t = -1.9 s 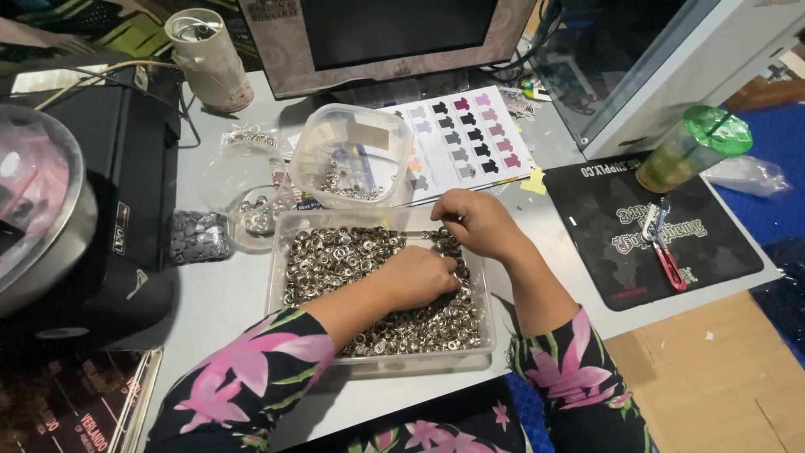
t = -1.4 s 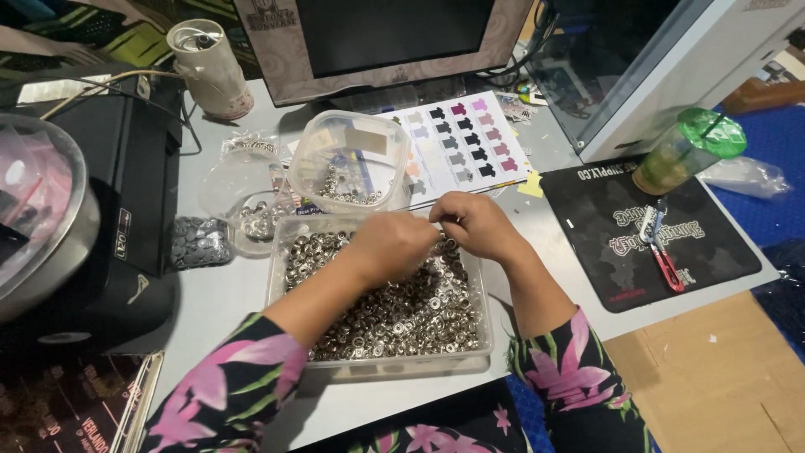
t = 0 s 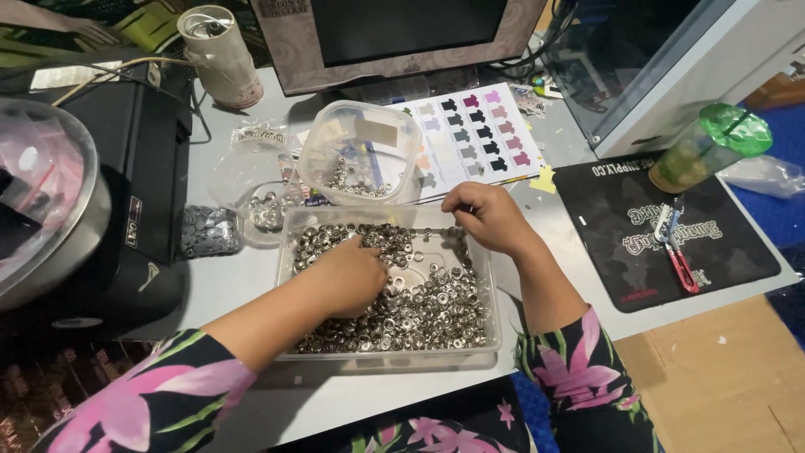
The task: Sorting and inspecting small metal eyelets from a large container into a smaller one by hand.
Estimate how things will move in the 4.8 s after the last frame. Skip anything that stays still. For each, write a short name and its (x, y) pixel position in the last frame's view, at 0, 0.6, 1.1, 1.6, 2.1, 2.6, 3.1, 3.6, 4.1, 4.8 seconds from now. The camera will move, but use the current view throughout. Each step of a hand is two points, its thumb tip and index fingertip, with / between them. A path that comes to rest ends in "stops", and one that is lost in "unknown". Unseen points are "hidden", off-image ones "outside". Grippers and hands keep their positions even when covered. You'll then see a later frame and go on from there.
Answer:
small silver metal eyelet: hidden hidden hidden hidden hidden hidden hidden (444, 281) (350, 185) hidden
left hand: (361, 291)/(371, 288) (433, 302)/(442, 282) (398, 290)/(441, 289) (411, 276)/(409, 275) (434, 338)/(432, 321) (412, 278)/(416, 282) (436, 315)/(438, 311) (438, 279)/(439, 276) (362, 186)/(364, 178) (420, 257)/(416, 255)
right hand: (458, 210)/(445, 212) (458, 208)/(445, 209) (458, 210)/(444, 211) (458, 208)/(443, 211) (458, 210)/(443, 212) (457, 210)/(442, 212) (457, 211)/(444, 213) (456, 211)/(442, 213) (456, 214)/(441, 214) (447, 295)/(450, 280)

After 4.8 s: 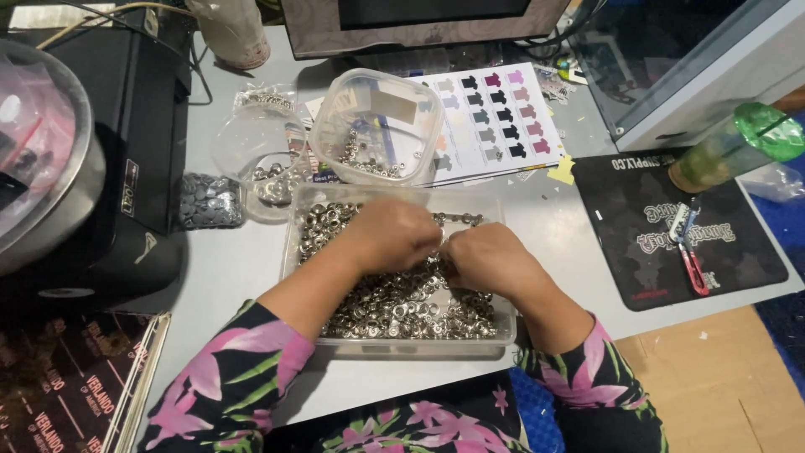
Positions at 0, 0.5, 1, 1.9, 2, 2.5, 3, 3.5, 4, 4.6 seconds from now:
small silver metal eyelet: hidden hidden hidden (447, 220) (443, 179) hidden hidden hidden hidden hidden
small silver metal eyelet: hidden hidden hidden hidden hidden hidden hidden (425, 257) (374, 151) hidden
left hand: (435, 242)/(430, 240) (421, 281)/(427, 279) (399, 243)/(397, 242) (404, 265)/(404, 259) (405, 262)/(412, 261) (412, 264)/(420, 261) (414, 263)/(416, 262) (417, 260)/(422, 255) (372, 157)/(376, 152) (410, 190)/(400, 198)
right hand: (458, 283)/(462, 268) (454, 274)/(459, 266) (443, 279)/(443, 282) (451, 221)/(440, 212) (449, 180)/(439, 176) (436, 158)/(422, 143) (433, 163)/(417, 147) (432, 164)/(418, 152) (434, 241)/(429, 237) (440, 203)/(434, 199)

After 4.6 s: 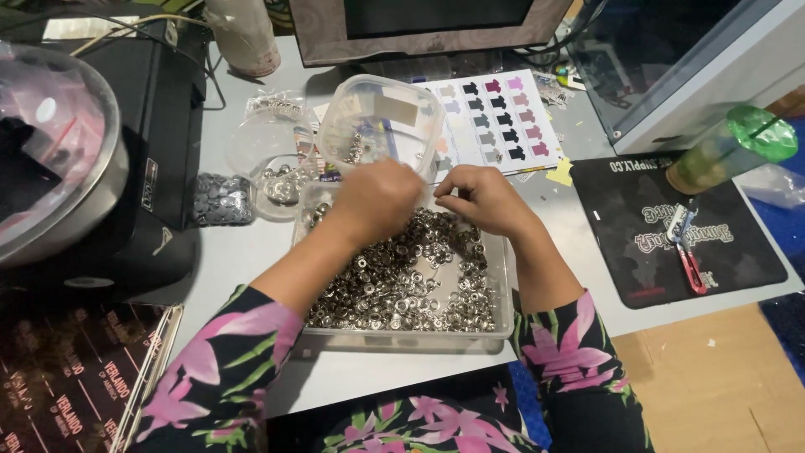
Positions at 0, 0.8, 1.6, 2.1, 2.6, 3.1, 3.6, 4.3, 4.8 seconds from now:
small silver metal eyelet: hidden hidden hidden hidden hidden hidden hidden (460, 244) (406, 162)
left hand: (413, 190)/(403, 198) (442, 238)/(437, 243) (445, 254)/(441, 259) (472, 316)/(475, 320) (445, 254)/(449, 251) (454, 279)/(453, 271) (455, 269)/(450, 263) (459, 244)/(448, 247) (402, 165)/(403, 165)
right hand: (442, 203)/(436, 199) (441, 201)/(433, 197) (440, 202)/(435, 199) (441, 201)/(436, 199) (440, 201)/(434, 199) (439, 202)/(433, 200) (439, 202)/(433, 199) (446, 201)/(438, 198) (467, 262)/(471, 255)

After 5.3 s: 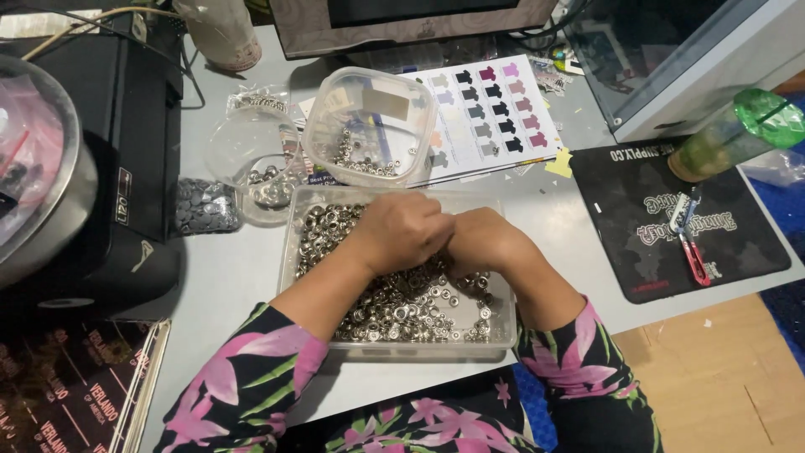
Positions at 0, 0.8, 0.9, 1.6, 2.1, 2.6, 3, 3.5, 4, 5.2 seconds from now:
small silver metal eyelet: hidden hidden hidden hidden hidden hidden hidden (423, 232) (363, 166) hidden
left hand: (447, 221)/(441, 229) (449, 258)/(449, 264) (449, 257)/(447, 264) (437, 275)/(439, 265) (445, 272)/(442, 266) (452, 284)/(448, 276) (446, 280)/(439, 281) (430, 222)/(432, 214) (378, 170)/(375, 169) (379, 171)/(374, 179)
right hand: (455, 270)/(459, 260) (452, 236)/(444, 231) (452, 237)/(445, 231) (450, 235)/(443, 231) (449, 234)/(442, 230) (446, 234)/(440, 230) (443, 234)/(441, 229) (446, 233)/(444, 230) (467, 283)/(471, 278) (421, 162)/(417, 160)

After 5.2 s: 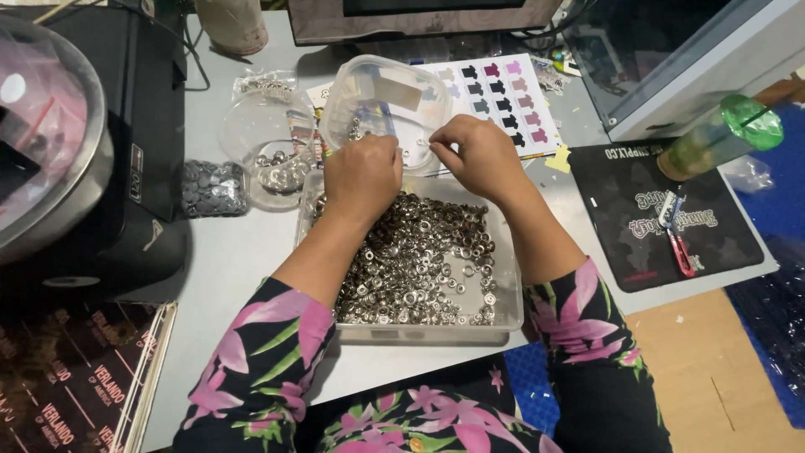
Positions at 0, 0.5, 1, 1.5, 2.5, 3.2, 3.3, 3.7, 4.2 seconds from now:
small silver metal eyelet: hidden hidden hidden hidden hidden (413, 153) (391, 141) hidden hidden
left hand: (394, 153)/(387, 162) (476, 288)/(483, 287) (468, 278)/(472, 275) (473, 243)/(464, 251) (487, 270)/(478, 265) (425, 160)/(422, 159) (406, 150)/(400, 148) (385, 142)/(382, 148) (385, 140)/(381, 154)
right hand: (436, 145)/(431, 144) (469, 169)/(462, 165) (452, 202)/(451, 199) (448, 199)/(448, 196) (448, 197)/(449, 195) (463, 186)/(457, 183) (464, 196)/(458, 193) (482, 265)/(491, 273) (486, 276)/(491, 279)

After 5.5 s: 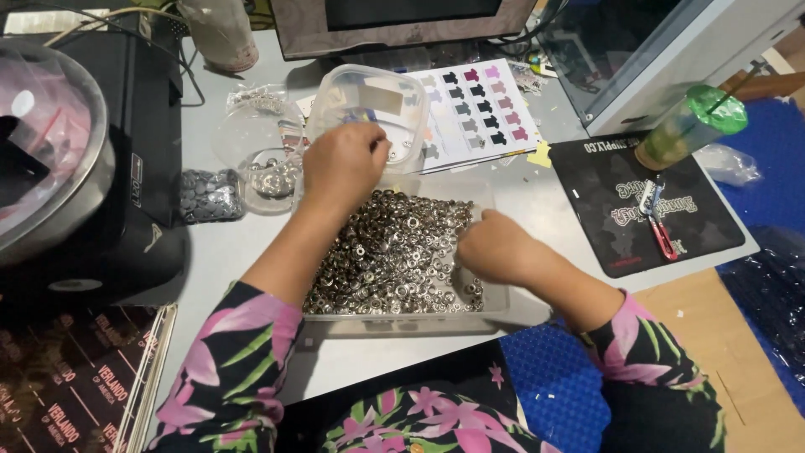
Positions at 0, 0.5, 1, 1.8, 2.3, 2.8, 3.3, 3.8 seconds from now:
left hand: (385, 148)/(386, 145) (365, 152)/(359, 146) (372, 214)/(365, 197) (360, 270)/(373, 249) (352, 263)/(369, 252) (351, 266)/(363, 258) (373, 302)/(384, 297) (371, 299)/(380, 294)
right hand: (479, 261)/(481, 268) (474, 266)/(477, 271) (478, 265)/(478, 273) (410, 115)/(409, 126) (416, 125)/(413, 132) (484, 244)/(476, 248) (443, 261)/(434, 260) (470, 226)/(472, 226)

